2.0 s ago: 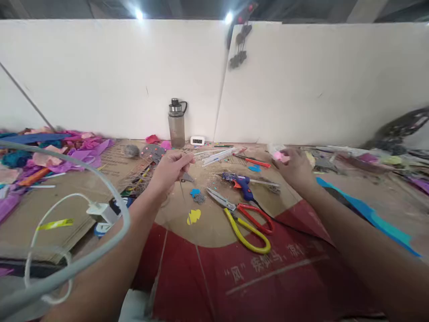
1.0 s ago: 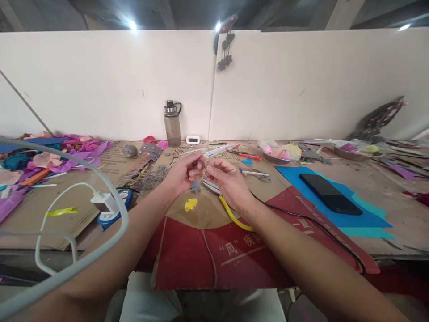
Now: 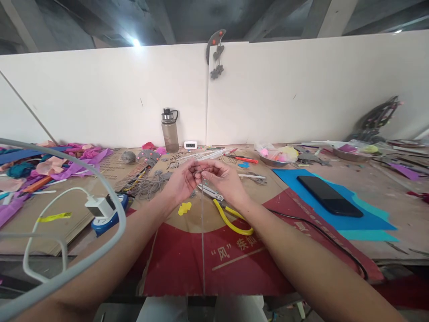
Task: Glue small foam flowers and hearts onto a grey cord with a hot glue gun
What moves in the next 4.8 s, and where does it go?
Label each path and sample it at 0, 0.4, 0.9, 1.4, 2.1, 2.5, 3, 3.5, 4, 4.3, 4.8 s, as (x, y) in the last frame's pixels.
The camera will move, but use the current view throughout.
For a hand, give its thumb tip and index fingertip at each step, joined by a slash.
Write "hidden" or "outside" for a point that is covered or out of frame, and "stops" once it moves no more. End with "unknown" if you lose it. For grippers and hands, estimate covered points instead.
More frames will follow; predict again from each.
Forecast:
grey cord: (202, 234) (206, 232) (217, 235) (217, 237) (216, 237) (215, 237) (212, 234) (214, 232) (220, 234) (223, 232) (218, 232)
turquoise and grey foam flower: hidden hidden hidden hidden hidden (193, 183) (201, 170) (199, 167) (206, 174) (204, 174) (198, 171)
left hand: (196, 157)/(201, 163) (199, 160)/(204, 166) (194, 193)/(196, 191) (193, 197)/(195, 193) (188, 198)/(195, 193) (192, 186)/(192, 182) (197, 169)/(202, 161) (201, 165)/(198, 167) (209, 177)/(208, 176) (207, 175)/(205, 174) (202, 166)/(197, 170)
right hand: (201, 172)/(199, 164) (205, 168)/(206, 169) (206, 170)/(211, 172) (199, 183)/(200, 185) (200, 183)/(201, 185) (198, 181)/(202, 182) (202, 171)/(210, 174) (204, 168)/(207, 166) (211, 167)/(209, 171) (222, 157)/(222, 165) (211, 166)/(206, 160)

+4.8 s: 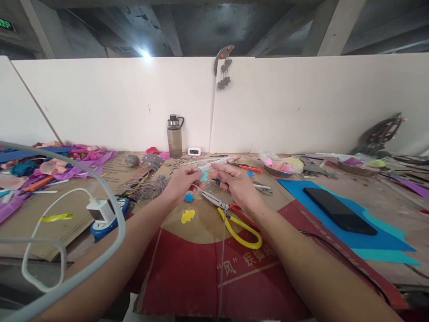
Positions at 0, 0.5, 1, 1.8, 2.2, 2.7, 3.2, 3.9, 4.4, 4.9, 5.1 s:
grey cord: (224, 243) (228, 243) (225, 245) (224, 244) (211, 240) stops
turquoise and grey foam flower: (204, 177) (207, 179) (209, 177) (207, 176) (196, 167) (195, 171) stops
blue hot glue gun: hidden hidden hidden hidden (231, 184) (232, 179) (224, 169) (223, 166) stops
left hand: (208, 173)/(202, 176) (211, 176)/(206, 177) (213, 177)/(210, 181) (213, 177)/(207, 180) (201, 168)/(196, 171) (200, 173)/(195, 174) stops
right hand: (218, 172)/(212, 166) (213, 176)/(216, 180) (215, 181)/(215, 185) (210, 183)/(213, 188) (230, 180)/(238, 187) (235, 186)/(237, 188) (228, 182)/(225, 176) (232, 183)/(226, 174) stops

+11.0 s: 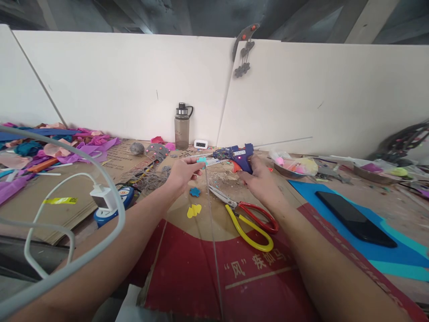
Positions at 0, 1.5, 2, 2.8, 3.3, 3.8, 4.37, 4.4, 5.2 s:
grey cord: (214, 238) (233, 244) (236, 245) (236, 245) (234, 245) (238, 245) stops
turquoise and grey foam flower: (202, 160) (216, 168) (220, 172) (219, 173) stops
left hand: (207, 163)/(202, 165) (222, 169)/(216, 171) (225, 172)/(221, 176) (222, 171)/(218, 176) (221, 172)/(218, 176) (224, 172)/(220, 176) stops
right hand: (239, 171)/(237, 159) (224, 171)/(225, 174) (228, 168)/(225, 168) (227, 169)/(225, 174) (225, 173)/(225, 173) (227, 169)/(225, 172) (227, 169)/(226, 173) (227, 169)/(226, 173) (225, 173)/(224, 176)

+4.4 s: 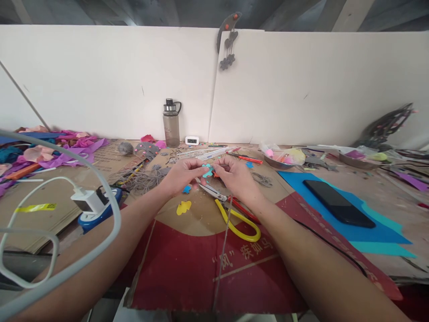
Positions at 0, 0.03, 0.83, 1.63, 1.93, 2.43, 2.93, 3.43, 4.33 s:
grey cord: (225, 240) (225, 240) (224, 241) (224, 241) (224, 239) (223, 233) (223, 229) (224, 228) (225, 225)
right hand: (213, 165)/(213, 169) (213, 165)/(213, 169) (211, 168)/(211, 172) (213, 168)/(212, 172) (211, 168)/(211, 173) (213, 169)/(210, 172) (214, 168)/(213, 169) (213, 167)/(213, 170) (211, 165)/(210, 178)

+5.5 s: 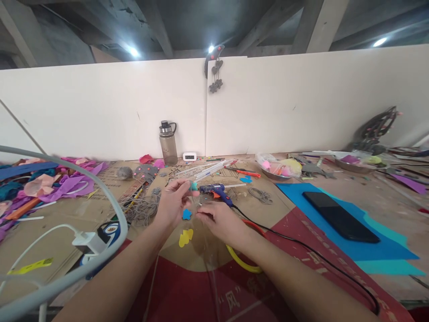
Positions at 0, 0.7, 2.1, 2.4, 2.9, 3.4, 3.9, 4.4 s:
grey cord: (208, 255) (204, 253) (199, 254) stops
turquoise and grey foam flower: (195, 186) (192, 183) (187, 183) stops
blue hot glue gun: (219, 192) (217, 188) (211, 182) stops
left hand: (193, 181)/(190, 183) (190, 180)/(190, 181) (187, 179)/(186, 181) stops
right hand: (199, 211)/(203, 223) (225, 194)/(225, 191) (215, 194)/(213, 183) stops

